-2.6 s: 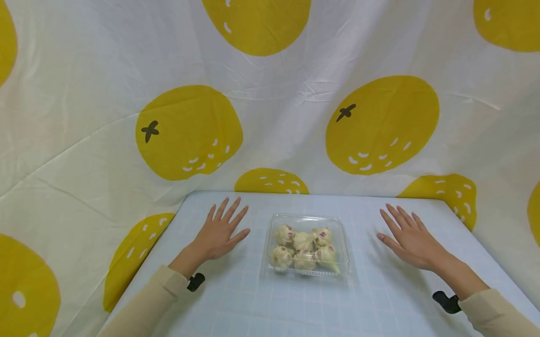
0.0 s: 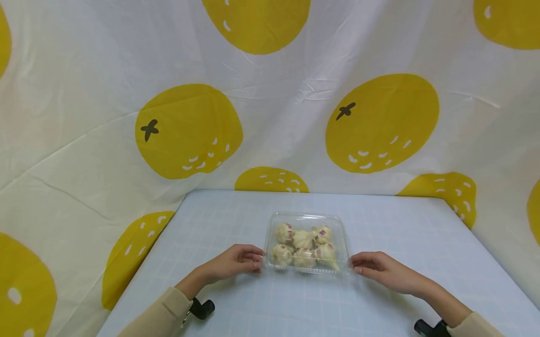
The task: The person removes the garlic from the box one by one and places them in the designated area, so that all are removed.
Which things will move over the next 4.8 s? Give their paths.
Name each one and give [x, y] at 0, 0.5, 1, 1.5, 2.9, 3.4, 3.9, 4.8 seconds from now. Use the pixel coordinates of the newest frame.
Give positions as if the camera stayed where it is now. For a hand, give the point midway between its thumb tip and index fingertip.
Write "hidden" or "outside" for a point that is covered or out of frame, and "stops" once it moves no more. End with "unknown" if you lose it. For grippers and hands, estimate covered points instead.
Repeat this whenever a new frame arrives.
right hand: [352, 268] [352, 274] [351, 277] [351, 278] [350, 278] [350, 278] [350, 279] [351, 267]

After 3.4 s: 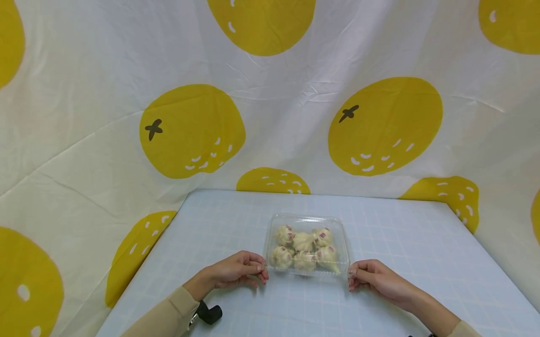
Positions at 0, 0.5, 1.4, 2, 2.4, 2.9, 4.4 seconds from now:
left hand: [263, 273] [263, 273] [261, 264] [264, 240] [268, 234] stops
right hand: [350, 280] [350, 282] [351, 270] [343, 250] [332, 251] [323, 259] [325, 250]

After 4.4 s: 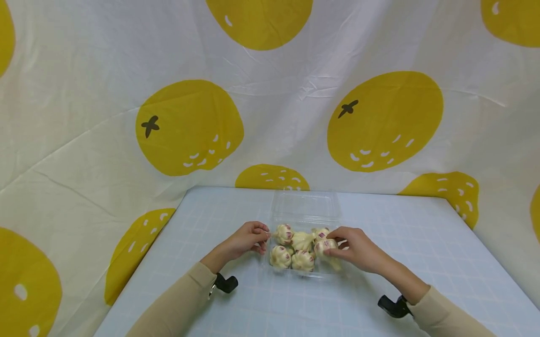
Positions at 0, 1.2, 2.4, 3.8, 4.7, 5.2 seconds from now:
white garlic bulb with purple marks: [326, 248] [347, 227] [362, 222] stops
right hand: [324, 250] [350, 227] [364, 221] [361, 220] [358, 223] [339, 232]

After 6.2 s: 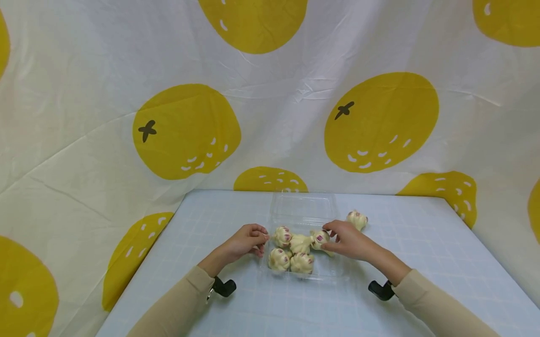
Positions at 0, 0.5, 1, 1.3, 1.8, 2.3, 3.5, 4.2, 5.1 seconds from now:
white garlic bulb with purple marks: [319, 241] [319, 241] [319, 242] [319, 242] [320, 238] [324, 231] [358, 223] [375, 216] [380, 221]
right hand: [322, 242] [319, 242] [317, 243] [316, 244] [318, 241] [325, 233] [363, 222] [382, 213] [386, 217]

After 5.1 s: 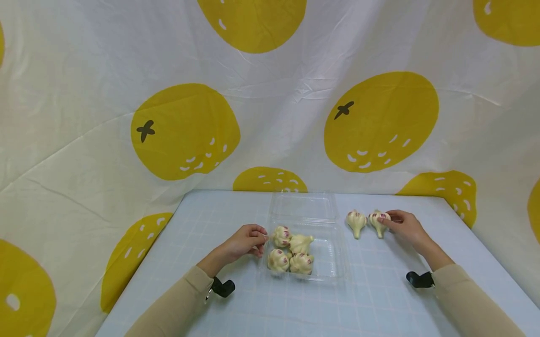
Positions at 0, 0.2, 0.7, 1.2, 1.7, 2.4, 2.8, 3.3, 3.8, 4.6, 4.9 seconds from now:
right hand: [386, 217] [385, 217] [386, 217] [387, 218] [391, 218] [383, 218] [364, 220] [342, 232] [326, 250] [305, 265] [303, 266]

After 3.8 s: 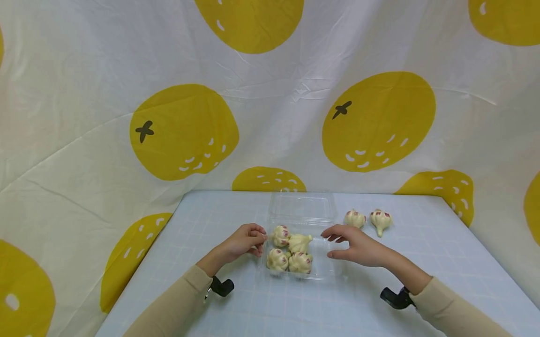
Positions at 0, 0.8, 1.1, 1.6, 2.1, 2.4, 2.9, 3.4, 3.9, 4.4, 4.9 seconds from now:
white garlic bulb with purple marks: [300, 263] [300, 263] [300, 263] [299, 263] [299, 263] [300, 262] [309, 249] [325, 234] [342, 226] [367, 221] [388, 216]
right hand: [325, 249] [304, 264] [301, 265] [299, 264] [298, 263] [299, 263] [309, 252] [324, 234] [343, 224] [368, 216] [391, 210]

